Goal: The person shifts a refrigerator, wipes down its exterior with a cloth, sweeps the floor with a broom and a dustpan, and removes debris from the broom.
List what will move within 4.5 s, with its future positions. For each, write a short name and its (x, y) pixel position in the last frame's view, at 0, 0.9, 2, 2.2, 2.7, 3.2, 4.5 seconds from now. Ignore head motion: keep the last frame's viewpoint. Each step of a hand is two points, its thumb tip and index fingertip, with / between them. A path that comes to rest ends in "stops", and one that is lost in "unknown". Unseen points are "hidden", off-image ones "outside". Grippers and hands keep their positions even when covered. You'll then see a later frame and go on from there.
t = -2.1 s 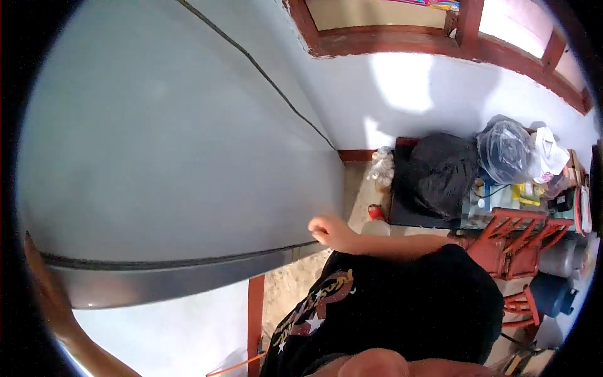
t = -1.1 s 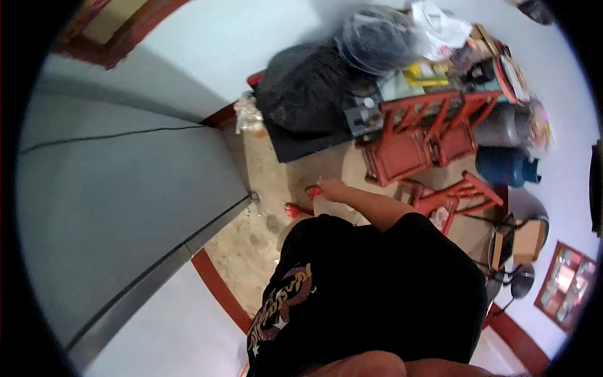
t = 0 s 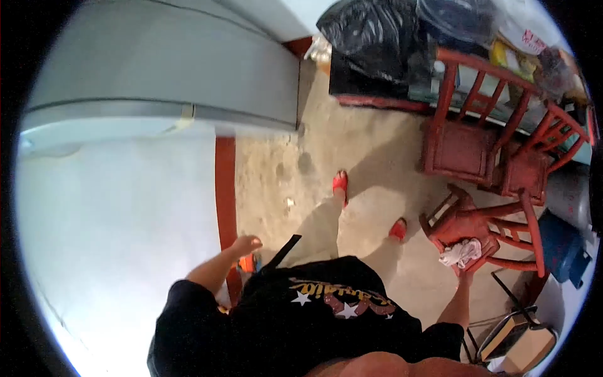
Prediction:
pinkish-beige cleaning cloth: (461, 254) (438, 262) hidden hidden hidden hidden (219, 3)
left hand: (261, 247)/(259, 247) (305, 254)/(306, 248) (208, 186)/(211, 187) (206, 177)/(209, 178) (217, 161)/(218, 160) (179, 164)/(183, 164) (232, 168)/(238, 169)
right hand: (460, 266)/(471, 262) (442, 246)/(451, 239) unknown

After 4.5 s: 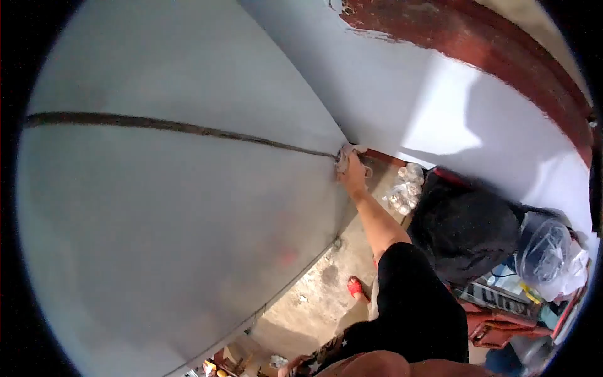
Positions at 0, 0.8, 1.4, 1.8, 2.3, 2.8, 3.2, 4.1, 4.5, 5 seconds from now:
pinkish-beige cleaning cloth: (349, 158) (290, 213) (333, 188) (239, 286) (317, 314) outside outside (315, 335) (245, 292) (253, 290)
left hand: (305, 357)/(307, 352) (307, 348)/(307, 341) (313, 364)/(316, 359) (314, 362)/(314, 355) outside outside outside outside/(332, 376) (324, 374)/(328, 371) (322, 372)/(326, 369)
right hand: (340, 172)/(348, 156) (291, 241)/(286, 208) (331, 192)/(335, 180) (234, 335)/(219, 324) (308, 303)/(307, 298) outside outside (312, 335)/(312, 328) (237, 291)/(237, 286) (260, 295)/(258, 290)

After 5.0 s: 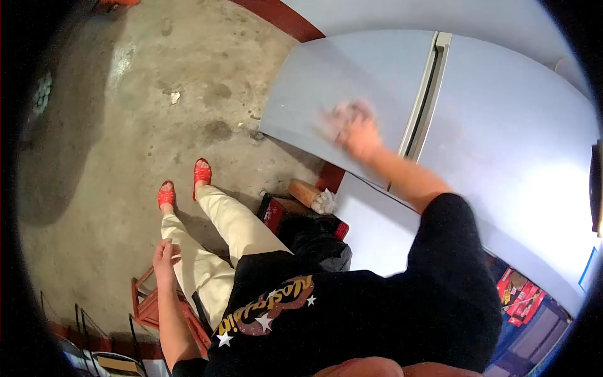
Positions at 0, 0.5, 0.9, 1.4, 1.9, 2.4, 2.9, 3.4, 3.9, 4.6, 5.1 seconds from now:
pinkish-beige cleaning cloth: (343, 120) (349, 152) (341, 122) (386, 27) (323, 103) (395, 25) (383, 29) (379, 31) (376, 36) (363, 95) (462, 38)
left hand: (168, 243)/(173, 243) (150, 272)/(153, 272) (159, 193)/(163, 193) (227, 167)/(228, 166) (235, 137)/(235, 137) (241, 139)/(243, 140) (241, 142)/(242, 141) (241, 137)/(241, 136) (243, 135)/(243, 135) (249, 139)/(249, 138) (255, 147)/(255, 146)
right hand: (343, 135)/(338, 123) (365, 171)/(358, 163) (356, 130)/(351, 123) (393, 36)/(393, 31) (334, 110)/(330, 102) (403, 34)/(404, 33) (391, 43)/(392, 38) (385, 47)/(389, 37) (385, 53)/(390, 44) (390, 90)/(381, 72) (473, 58)/(468, 47)

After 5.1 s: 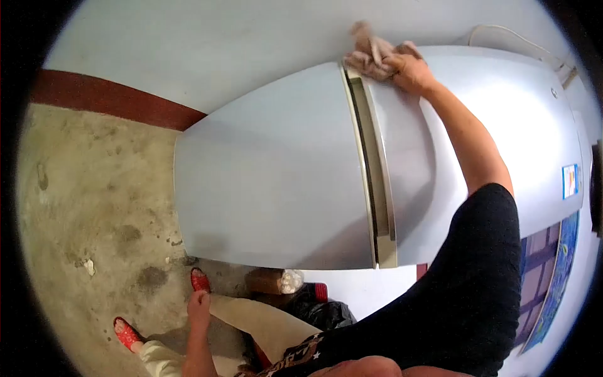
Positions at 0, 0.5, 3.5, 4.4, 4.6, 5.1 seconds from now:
pinkish-beige cleaning cloth: (375, 55) (423, 238) (535, 216) (193, 158) (187, 233) (183, 122)
left hand: (207, 296)/(205, 294) (203, 295)/(202, 296) (192, 320)/(188, 317) (209, 317)/(207, 317) (204, 302)/(200, 301) (194, 298)/(192, 293)
right hand: (394, 74)/(384, 63) (454, 245)/(450, 232) (535, 228)/(536, 211) (198, 173)/(199, 171) (193, 238)/(191, 233) (182, 130)/(188, 127)

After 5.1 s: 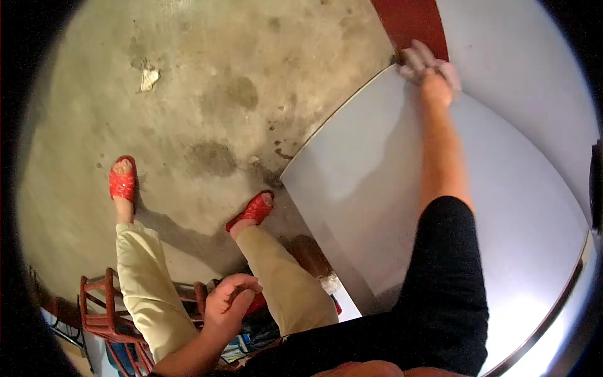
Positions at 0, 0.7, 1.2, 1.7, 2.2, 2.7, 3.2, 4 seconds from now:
pinkish-beige cleaning cloth: (427, 66) (313, 159) (393, 343) hidden hidden hidden hidden hidden
left hand: (253, 294)/(256, 282) (245, 293)/(247, 285) (169, 292)/(175, 280) unknown
right hand: (420, 73)/(424, 75) (324, 177)/(318, 167) (393, 373)/(389, 358) unknown

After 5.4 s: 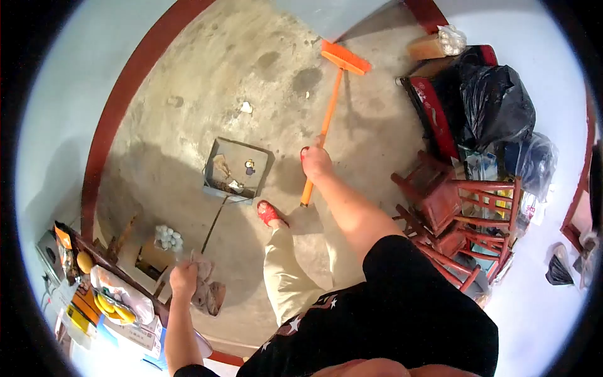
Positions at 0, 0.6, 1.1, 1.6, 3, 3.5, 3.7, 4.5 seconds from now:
pinkish-beige cleaning cloth: (205, 287) (205, 286) (200, 270) (200, 269) (192, 266) (190, 265) (191, 265) (188, 283)
orange broom: (333, 104) (270, 99) (297, 133) (299, 139) (308, 182) (313, 177) (316, 177) (227, 119)
left hand: (194, 266)/(191, 267) (199, 279)/(196, 273) (197, 277)/(193, 268) (197, 277)/(192, 268) (202, 264)/(197, 259) stops
right hand: (312, 154)/(322, 136) (310, 147)/(307, 127) (322, 179)/(326, 166) (324, 173)/(327, 161) (382, 236)/(382, 240) (380, 233)/(383, 239) (374, 237)/(375, 239) (281, 159)/(274, 142)

